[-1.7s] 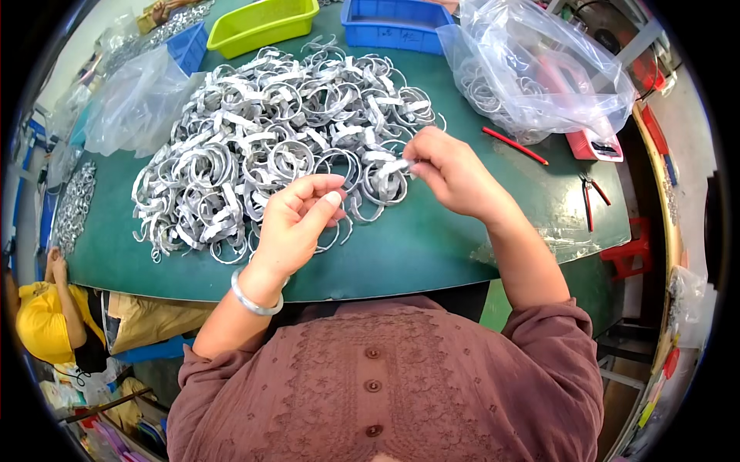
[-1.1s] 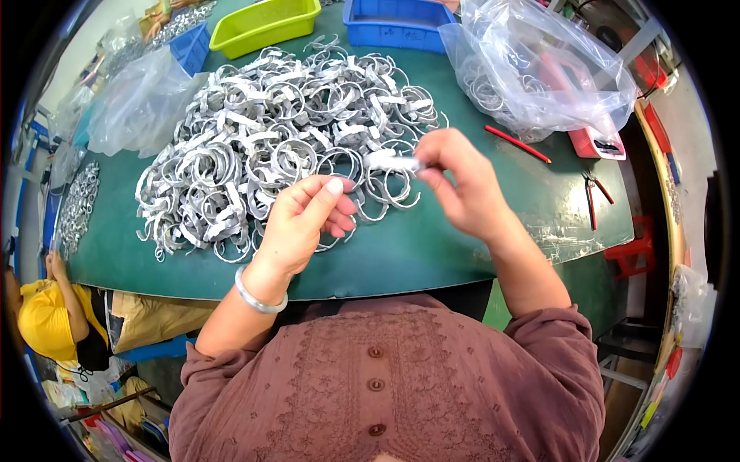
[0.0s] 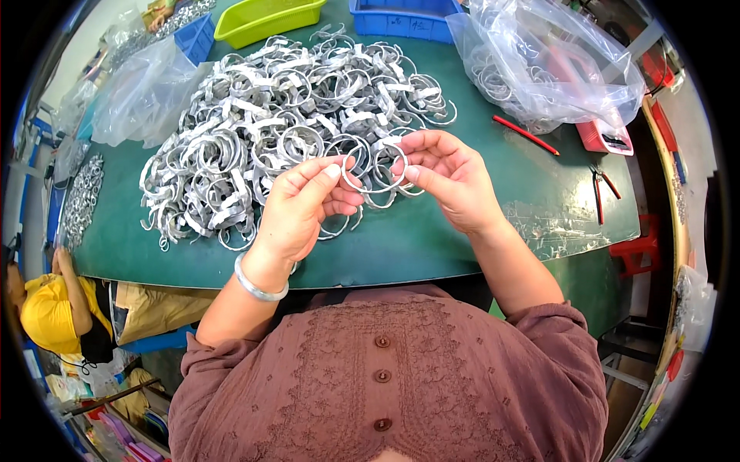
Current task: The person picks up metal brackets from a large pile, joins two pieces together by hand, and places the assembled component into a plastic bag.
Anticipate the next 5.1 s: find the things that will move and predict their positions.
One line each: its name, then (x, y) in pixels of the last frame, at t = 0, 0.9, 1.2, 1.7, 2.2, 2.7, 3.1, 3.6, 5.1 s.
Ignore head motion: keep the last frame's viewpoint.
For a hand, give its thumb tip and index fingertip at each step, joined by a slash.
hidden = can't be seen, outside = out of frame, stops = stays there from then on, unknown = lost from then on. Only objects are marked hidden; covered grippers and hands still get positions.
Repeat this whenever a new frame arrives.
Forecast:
left hand: (333, 167)/(351, 164) (344, 183)/(352, 161) (342, 184)/(352, 160) (337, 178)/(343, 153) (336, 176)/(334, 142) (338, 182)/(331, 135) (333, 185)/(335, 158) (329, 189)/(335, 168) (349, 179)/(357, 171)
right hand: (410, 169)/(406, 142) (410, 174)/(401, 149) (409, 175)/(399, 152) (414, 182)/(406, 163) (410, 210)/(398, 202) (415, 213)/(411, 199) (593, 58)/(595, 39) (413, 178)/(413, 162) (404, 170)/(390, 152)

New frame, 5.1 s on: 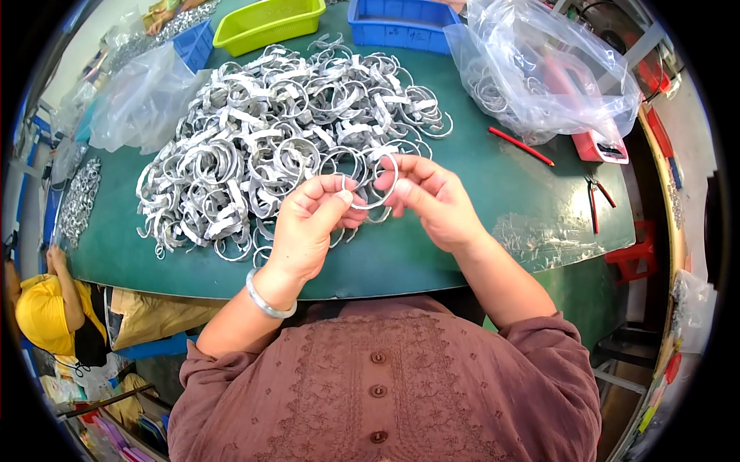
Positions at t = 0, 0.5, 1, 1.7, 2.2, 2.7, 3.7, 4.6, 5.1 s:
silver open metal cuff: (370, 182) (370, 190) (372, 188) (370, 189) (366, 187) (366, 187) (360, 198) (356, 203) (580, 43)
left hand: (344, 192)/(353, 184) (336, 189)/(349, 178) (330, 189)/(348, 175) (335, 191)/(347, 175) (335, 192)/(341, 168) (337, 196)/(342, 168) (339, 195)/(346, 168) (333, 202)/(336, 186) (329, 200)/(334, 181)
right hand: (399, 183)/(386, 165) (406, 175)/(392, 175) (407, 174)/(396, 177) (405, 179)/(399, 183) (404, 183)/(391, 181) unknown

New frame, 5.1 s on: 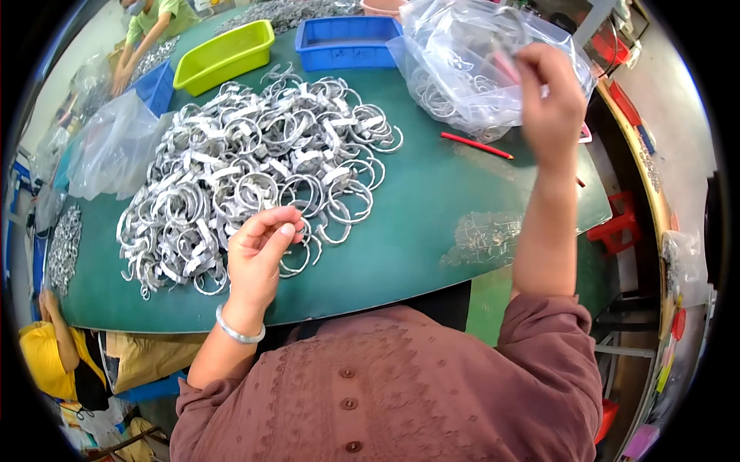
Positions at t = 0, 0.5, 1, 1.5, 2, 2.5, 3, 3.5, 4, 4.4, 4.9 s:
silver open metal cuff: hidden hidden (358, 163) (354, 145) (342, 142) (309, 210) (319, 217) stops
left hand: (287, 228)/(290, 210) (292, 230)/(294, 213) (292, 232)/(298, 219) (299, 230)/(307, 219) (300, 226)/(308, 214) (281, 213)/(302, 211) (288, 221)/(287, 200) (288, 221)/(287, 200) (284, 216)/(288, 202) (281, 218)/(286, 200) (296, 234)/(294, 211)
right hand: (519, 70)/(518, 57) (367, 188)/(367, 175) (382, 166)/(385, 157) (374, 139)/(376, 128) (358, 130)/(356, 120) (339, 196)/(325, 179) (352, 215)/(335, 201) (356, 206)/(341, 191) (354, 206)/(340, 194) (351, 213)/(341, 195) (355, 215)/(345, 184)

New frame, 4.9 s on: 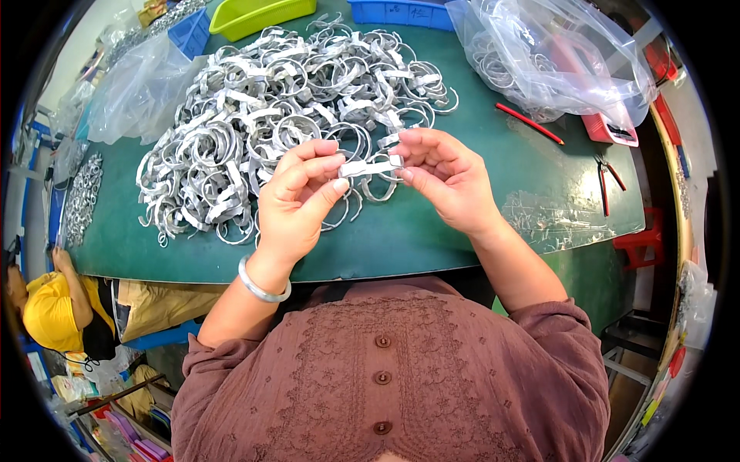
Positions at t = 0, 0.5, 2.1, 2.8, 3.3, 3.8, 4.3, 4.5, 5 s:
silver open metal cuff: (397, 165) (397, 165) (397, 165) (375, 170) (378, 161) (371, 169) stops
left hand: (341, 185)/(342, 160) (350, 192)/(356, 173) (334, 191)/(337, 169) (341, 189)/(345, 171) (346, 180)/(353, 165) (337, 179)/(347, 168) (328, 173)/(342, 164) (328, 175)/(338, 160) (332, 183)/(340, 158)
right hand: (408, 173)/(402, 137) (412, 170)/(410, 133) (416, 155)/(416, 142) (401, 180)/(395, 181) (384, 196)/(371, 181) (413, 162)/(394, 149) (410, 168)/(390, 156) (404, 171)/(387, 158) (404, 180)/(398, 160)

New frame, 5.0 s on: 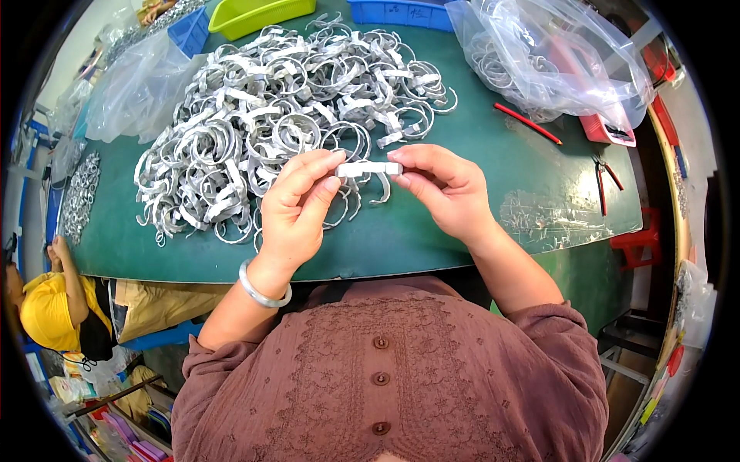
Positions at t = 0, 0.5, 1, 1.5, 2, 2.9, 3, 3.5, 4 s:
silver open metal cuff: (369, 170) (367, 169) (369, 174) (375, 179) (469, 68) hidden hidden hidden hidden
silver open metal cuff: (371, 184) (371, 184) (371, 184) (371, 184) (371, 184) (370, 185) (373, 187) (390, 211) (365, 179)
left hand: (331, 182)/(340, 156) (332, 183)/(328, 146) (330, 185)/(322, 146) (341, 202)/(306, 143) (321, 184)/(314, 148) (322, 191)/(327, 171) (326, 192)/(331, 173) (357, 204)/(369, 177) (332, 176)/(342, 178)
right hand: (403, 179)/(398, 159) (405, 178)/(401, 166) (410, 191)/(402, 182) (412, 193)/(410, 186) (498, 116)/(495, 112) (377, 173)/(367, 162) (379, 169)/(376, 163) (368, 207)/(369, 209) (404, 166)/(386, 173)

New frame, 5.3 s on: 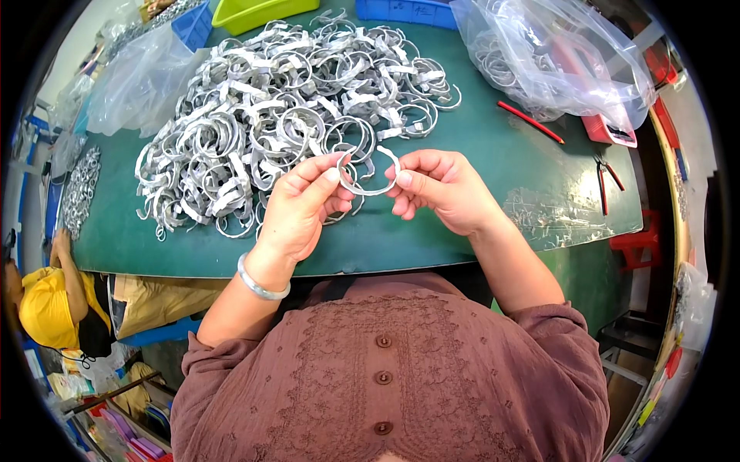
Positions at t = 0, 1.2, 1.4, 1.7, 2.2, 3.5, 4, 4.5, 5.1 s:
left hand: (334, 170)/(346, 157) (343, 184)/(333, 136) (343, 185)/(329, 135) (343, 184)/(328, 134) (346, 174)/(357, 161) (330, 187)/(340, 173) (332, 192)/(340, 178) (328, 190)/(338, 178) (327, 182)/(333, 158)
right hand: (402, 172)/(391, 175) (415, 183)/(406, 169) (414, 182)/(409, 157) (411, 185)/(413, 159) (413, 156)/(413, 178) (466, 85)/(468, 75) (374, 107)/(375, 96) (398, 99)/(401, 92) (382, 79)/(374, 80)

